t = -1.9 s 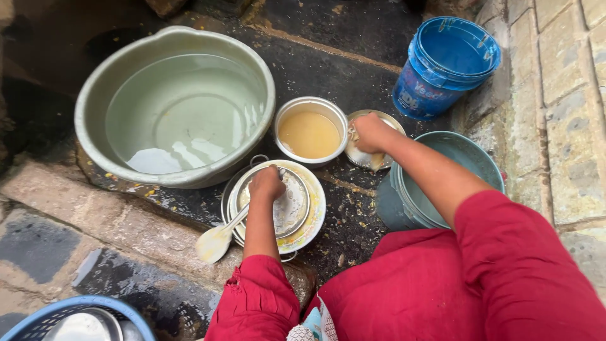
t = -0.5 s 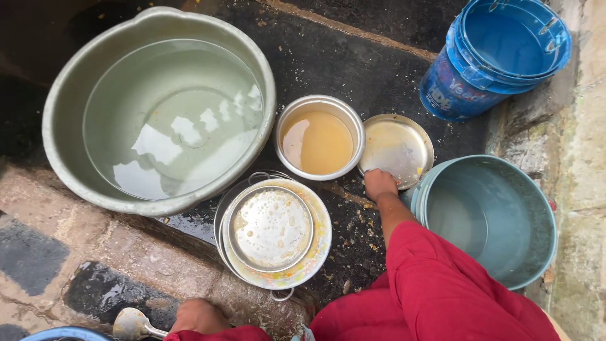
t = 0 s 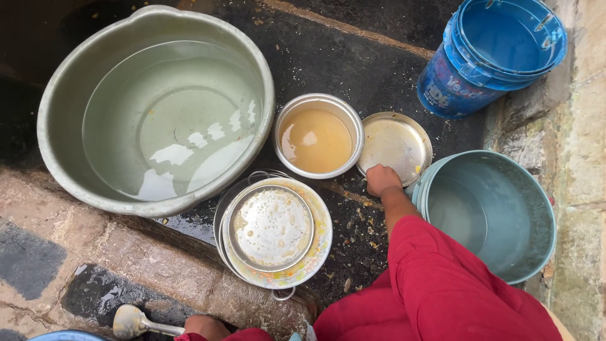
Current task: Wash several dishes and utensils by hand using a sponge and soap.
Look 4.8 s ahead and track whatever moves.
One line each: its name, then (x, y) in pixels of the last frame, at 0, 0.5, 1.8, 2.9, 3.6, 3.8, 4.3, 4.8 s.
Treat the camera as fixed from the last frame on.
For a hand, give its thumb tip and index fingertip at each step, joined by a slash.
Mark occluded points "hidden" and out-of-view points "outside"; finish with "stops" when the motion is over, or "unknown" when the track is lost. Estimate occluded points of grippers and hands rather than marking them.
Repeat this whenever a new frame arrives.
long-handled steel serving spoon: (135, 281) (119, 230) (233, 252) stops
round steel plate: (394, 149) (396, 148) (398, 148) (383, 165) (363, 182) (333, 202) (348, 217) (380, 240)
yellowish scrubbing sponge: hidden hidden hidden (406, 115) (322, 232) (402, 119) (383, 123) (413, 115)
right hand: (373, 184)/(374, 179) (374, 182)/(371, 178) (371, 182)/(372, 176) (418, 135)/(412, 118) (310, 250)/(304, 218) (379, 159)/(370, 122) (357, 150)/(341, 113) (407, 119)/(395, 118)

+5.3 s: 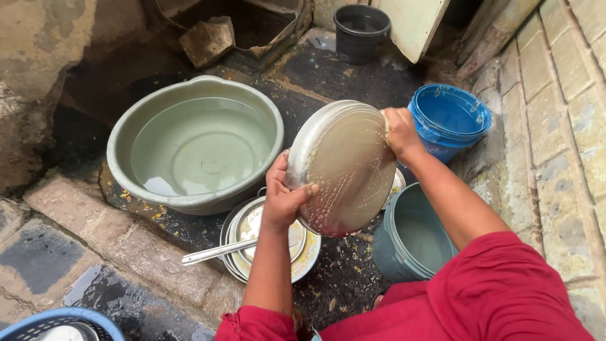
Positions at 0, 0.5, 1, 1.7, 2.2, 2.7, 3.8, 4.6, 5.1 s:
round steel plate: (343, 169) (341, 171) (326, 163) (338, 169) (349, 185) (328, 184) (383, 201) (342, 177) (354, 178)
yellowish scrubbing sponge: (385, 123) (374, 116) (359, 104) hidden hidden (357, 125) (400, 118) (354, 132) (384, 102)
left hand: (316, 186)/(310, 147) (311, 175)/(301, 146) (299, 178)/(290, 155) (304, 184)/(295, 153) (316, 192)/(305, 160) (288, 207)/(272, 178) (351, 207)/(341, 176) (302, 199)/(292, 172) (318, 207)/(304, 167)
right hand: (384, 110)/(379, 117) (368, 119)/(364, 120) (338, 120)/(334, 109) (375, 114)/(375, 126) (368, 117)/(362, 120) (344, 163)/(334, 146) (373, 134)/(364, 127) (333, 159)/(330, 132) (371, 105)/(374, 116)

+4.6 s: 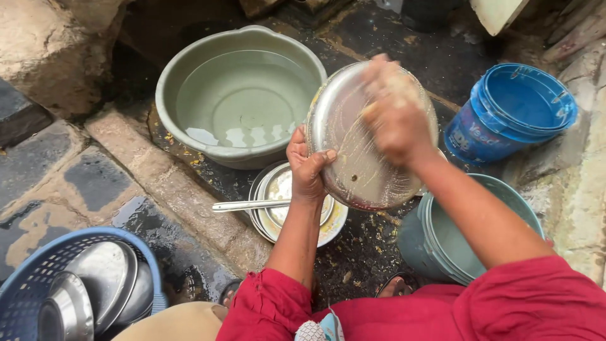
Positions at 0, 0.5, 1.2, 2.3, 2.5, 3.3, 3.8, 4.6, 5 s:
round steel plate: (371, 135) (383, 138) (348, 130) (355, 129) (371, 147) (340, 128) (377, 154) (365, 143) (325, 132)
yellowish scrubbing sponge: (393, 90) (434, 62) (370, 114) (389, 106) (371, 109) (381, 128) (365, 111) (379, 94) (364, 145)
left hand: (327, 152)/(322, 124) (341, 161)/(335, 121) (316, 144)/(309, 119) (310, 145)/(295, 100) (319, 132)/(311, 102) (292, 121)/(289, 98) (324, 130)/(324, 107) (314, 129)/(311, 109) (279, 124)/(276, 107)
right hand: (365, 117)/(367, 88) (418, 64)/(420, 78) (349, 131)/(354, 94) (361, 125)/(381, 110) (341, 127)/(360, 95) (380, 142)/(372, 126) (364, 111)/(363, 102) (370, 114)/(368, 100) (372, 159)/(363, 152)

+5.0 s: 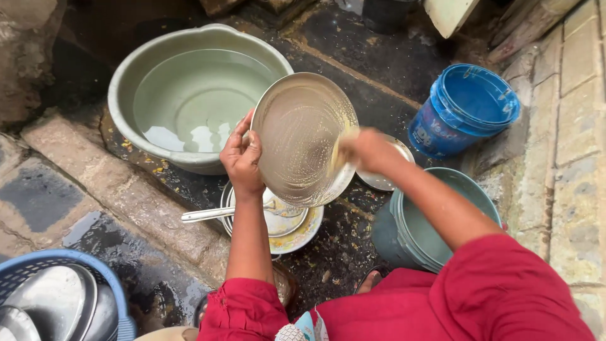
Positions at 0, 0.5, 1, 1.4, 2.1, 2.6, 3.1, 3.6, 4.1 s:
round steel plate: (304, 139) (305, 139) (290, 162) (282, 193) (277, 192) stops
round steel plate: (386, 167) (386, 167) (386, 167) (386, 167) (376, 119) (374, 108) (349, 72) (373, 165) (389, 211)
yellowish scrubbing sponge: (341, 151) (328, 177) (289, 215) (353, 173) (362, 182) (363, 167) (376, 122) (402, 99) (413, 102)
left hand: (254, 132)/(250, 114) (262, 131)/(251, 114) (236, 146)/(233, 135) (243, 175)/(243, 167) (224, 170)/(222, 169) (218, 175)/(215, 174) (234, 160)/(229, 156) (344, 166)/(338, 142) (356, 175)/(354, 153)
right hand: (349, 164)/(340, 158) (340, 164)/(340, 147) (302, 222)/(283, 210) (362, 177)/(356, 174) (366, 183)/(366, 181) (368, 165)/(371, 166) (384, 129)/(380, 120) (377, 130)/(397, 110) (396, 102)/(394, 110)

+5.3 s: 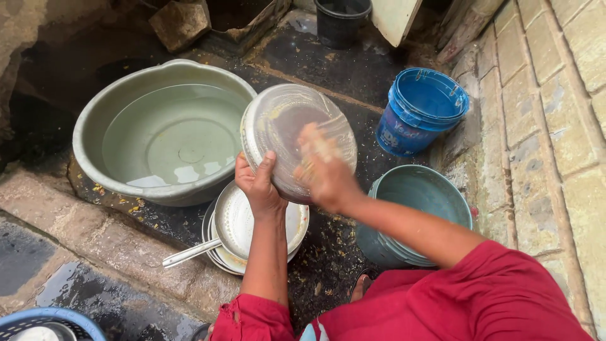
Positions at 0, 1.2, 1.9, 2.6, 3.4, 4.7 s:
round steel plate: (298, 142) (331, 161) (343, 190) (341, 182) (302, 150) (305, 150)
yellowish scrubbing sponge: (316, 153) (358, 95) (349, 99) (340, 102) (303, 175) (359, 119)
left hand: (270, 154)/(260, 144) (300, 173)/(290, 154) (315, 181)/(311, 160) (314, 179)/(309, 153) (271, 163)/(264, 152) (253, 162)/(251, 155)
right hand: (300, 163)/(308, 132) (340, 105)/(337, 104) (348, 133)/(351, 136) (328, 120)/(328, 120) (290, 196)/(288, 153) (356, 100)/(351, 121)

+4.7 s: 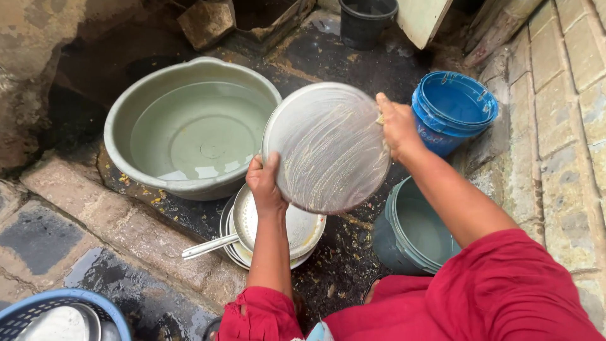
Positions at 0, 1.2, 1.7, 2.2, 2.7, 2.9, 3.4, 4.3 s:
round steel plate: (327, 147) (314, 153) (306, 145) (321, 156) (345, 179) (343, 169) (338, 165) (315, 148)
yellowish scrubbing sponge: (382, 118) (322, 151) (308, 191) (300, 193) (329, 141) (354, 123) (354, 123) (347, 148)
left hand: (275, 156)/(273, 150) (257, 147)/(253, 127) (256, 149)/(247, 130) (269, 153)/(264, 135) (307, 156)/(305, 139) (304, 154)/(300, 134) (296, 156)/(290, 138) (273, 151)/(264, 134)
right hand: (379, 99)/(373, 119) (331, 171)/(310, 147) (322, 189)/(324, 185) (308, 199)/(305, 194) (330, 138)/(321, 130) (355, 126)/(358, 122) (349, 132)/(353, 124) (351, 161)/(348, 146)

